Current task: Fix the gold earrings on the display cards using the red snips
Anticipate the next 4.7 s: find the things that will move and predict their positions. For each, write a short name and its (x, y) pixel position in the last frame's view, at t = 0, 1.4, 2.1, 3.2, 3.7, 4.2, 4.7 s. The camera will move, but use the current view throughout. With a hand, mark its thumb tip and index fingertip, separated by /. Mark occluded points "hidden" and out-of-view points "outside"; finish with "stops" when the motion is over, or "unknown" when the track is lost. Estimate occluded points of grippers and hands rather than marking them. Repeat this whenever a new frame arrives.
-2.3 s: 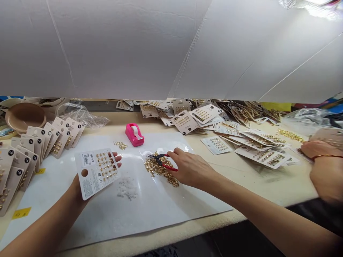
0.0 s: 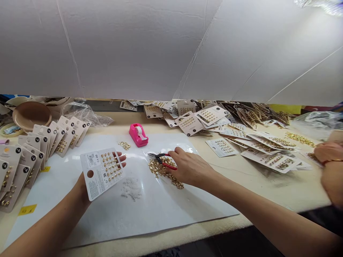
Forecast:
white display card with gold earrings: (102, 172) (108, 177) (111, 185) (100, 162) (101, 164) (96, 160) (101, 164)
red-handled snips: (163, 160) (142, 168) (141, 171) (184, 152) (184, 158) stops
left hand: (90, 168)/(114, 152) (111, 162)/(123, 158) (119, 164)/(119, 163) (104, 153)/(109, 146) (103, 155)/(111, 148) (102, 154)/(104, 147) (100, 157)/(111, 148)
right hand: (166, 165)/(169, 158) (147, 174)/(141, 162) (153, 176)/(140, 165) (180, 158)/(184, 149) (136, 154)/(131, 157) (137, 172)/(133, 176) (134, 163)/(132, 164)

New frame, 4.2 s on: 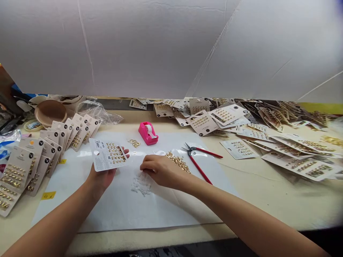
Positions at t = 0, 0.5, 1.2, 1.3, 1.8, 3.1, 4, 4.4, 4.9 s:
white display card with gold earrings: (108, 154) (114, 158) (126, 171) (127, 171) (127, 172) (128, 172) (129, 174) (132, 176) (128, 172)
left hand: (115, 148)/(116, 142) (113, 151)/(122, 144) (134, 160)/(137, 160) (135, 160)/(137, 161) (138, 160)/(137, 161) (137, 165)/(136, 163) (138, 166)/(135, 165) (136, 165)/(130, 167) (138, 164)/(136, 162)
right hand: (147, 168)/(143, 172) (145, 159)/(142, 160) (140, 158)/(135, 158) (140, 159)/(136, 158) (140, 159)/(138, 160) (141, 159)/(138, 163) (141, 161)/(137, 164) (140, 163)/(137, 166) (140, 160)/(138, 161)

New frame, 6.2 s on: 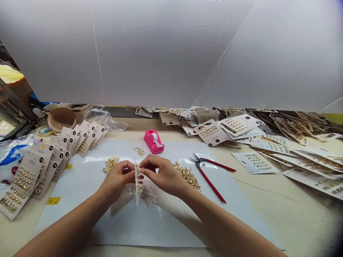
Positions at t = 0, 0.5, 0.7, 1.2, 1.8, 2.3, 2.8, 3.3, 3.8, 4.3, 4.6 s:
white display card with gold earrings: (138, 183) (129, 174) (129, 175) (132, 179) (136, 181) (120, 163) (120, 164) (133, 148) (127, 148) (133, 151) (135, 152)
left hand: (142, 174)/(136, 173) (136, 165)/(139, 168) (136, 165)/(140, 168) (142, 171)/(142, 173) (143, 172)/(136, 172) (126, 156)/(131, 154) (127, 157)/(130, 156) (134, 161)/(131, 160) (134, 162)/(129, 157) (139, 166)/(135, 161) (139, 166)/(135, 167)
right hand: (143, 168)/(142, 169) (142, 167)/(141, 169) (143, 169)/(141, 170) (145, 173)/(142, 175) (141, 171)/(139, 173) (145, 161)/(140, 164) (143, 163)/(143, 163) (146, 162)/(147, 163) (144, 168)/(141, 170) (141, 167)/(140, 171) (139, 169)/(137, 173)

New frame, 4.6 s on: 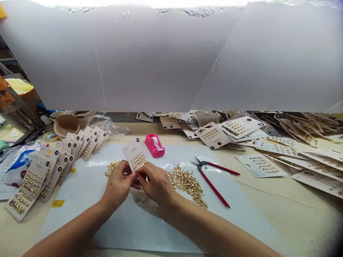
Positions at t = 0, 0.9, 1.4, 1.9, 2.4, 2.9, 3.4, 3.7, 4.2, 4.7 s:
white display card with gold earrings: (135, 156) (152, 168) (133, 179) (125, 180) (124, 177) stops
red-handled snips: (211, 173) (211, 173) (211, 173) (211, 173) (214, 175) (223, 176) (217, 187) stops
left hand: (139, 170)/(136, 170) (142, 173)/(140, 171) (142, 178)/(142, 178) (132, 170)/(145, 173) (136, 170)/(144, 172) stops
right hand: (140, 172)/(137, 177) (141, 175)/(142, 185) (147, 177)/(147, 179) (173, 156)/(171, 153) (205, 176)/(211, 165) (222, 182)/(220, 175) (213, 191)/(218, 185) stops

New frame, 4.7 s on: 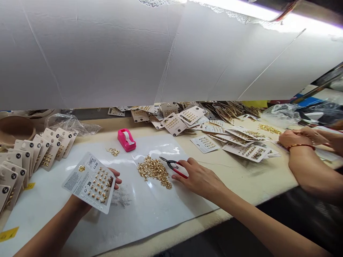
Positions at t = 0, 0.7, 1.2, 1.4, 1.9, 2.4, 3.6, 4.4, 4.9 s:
white display card with gold earrings: (91, 183) (92, 185) (94, 186) (94, 187) (99, 187) (94, 184) (84, 173) stops
red-handled snips: (176, 167) (138, 187) (137, 187) (137, 188) (134, 186) (136, 180) (174, 159) stops
left hand: (105, 172)/(115, 173) (107, 176)/(117, 176) (105, 177)/(116, 178) (106, 177)/(117, 179) (107, 177)/(115, 178) (105, 172)/(113, 174) (101, 168)/(107, 167) (101, 167)/(109, 167) (101, 168)/(110, 169)
right hand: (174, 173)/(178, 166) (138, 199)/(133, 178) (137, 200)/(133, 179) (137, 200)/(133, 179) (137, 197)/(131, 176) (135, 190)/(131, 170) (128, 183)/(127, 188) (133, 179)/(128, 183) (130, 180)/(128, 184)

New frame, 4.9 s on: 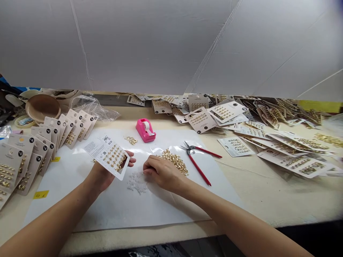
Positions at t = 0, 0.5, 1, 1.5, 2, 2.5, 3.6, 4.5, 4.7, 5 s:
white display card with gold earrings: (108, 155) (114, 160) (118, 164) (120, 165) (125, 168) (124, 165) (134, 143) (136, 145) stops
left hand: (123, 152)/(131, 154) (129, 156)/(134, 160) (139, 166)/(137, 166) (137, 165)/(138, 166) (138, 170)/(137, 169) (139, 170)/(137, 168) (127, 156)/(120, 158) (130, 157)/(124, 145) (131, 158)/(126, 146) (129, 154)/(126, 147)
right hand: (147, 169)/(145, 173) (142, 157)/(140, 160) (134, 160)/(136, 164) (137, 161)/(134, 166) (136, 163)/(132, 167) (138, 164)/(133, 165) (148, 152)/(145, 153) (145, 152)/(146, 155) (149, 147)/(149, 153) (149, 148)/(148, 153)

